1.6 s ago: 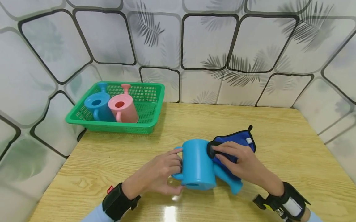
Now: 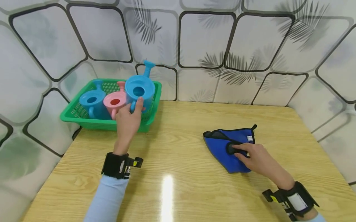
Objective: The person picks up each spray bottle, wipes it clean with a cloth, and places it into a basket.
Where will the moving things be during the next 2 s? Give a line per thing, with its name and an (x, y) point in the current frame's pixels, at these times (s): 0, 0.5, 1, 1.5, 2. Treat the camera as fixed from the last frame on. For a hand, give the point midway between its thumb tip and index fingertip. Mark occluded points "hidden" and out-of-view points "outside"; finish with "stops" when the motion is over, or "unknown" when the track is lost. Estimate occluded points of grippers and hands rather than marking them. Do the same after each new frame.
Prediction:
light blue watering can: (140, 91) (136, 99) (137, 100) (137, 102) hidden
left hand: (143, 106) (140, 108) (139, 111) (136, 115) unknown

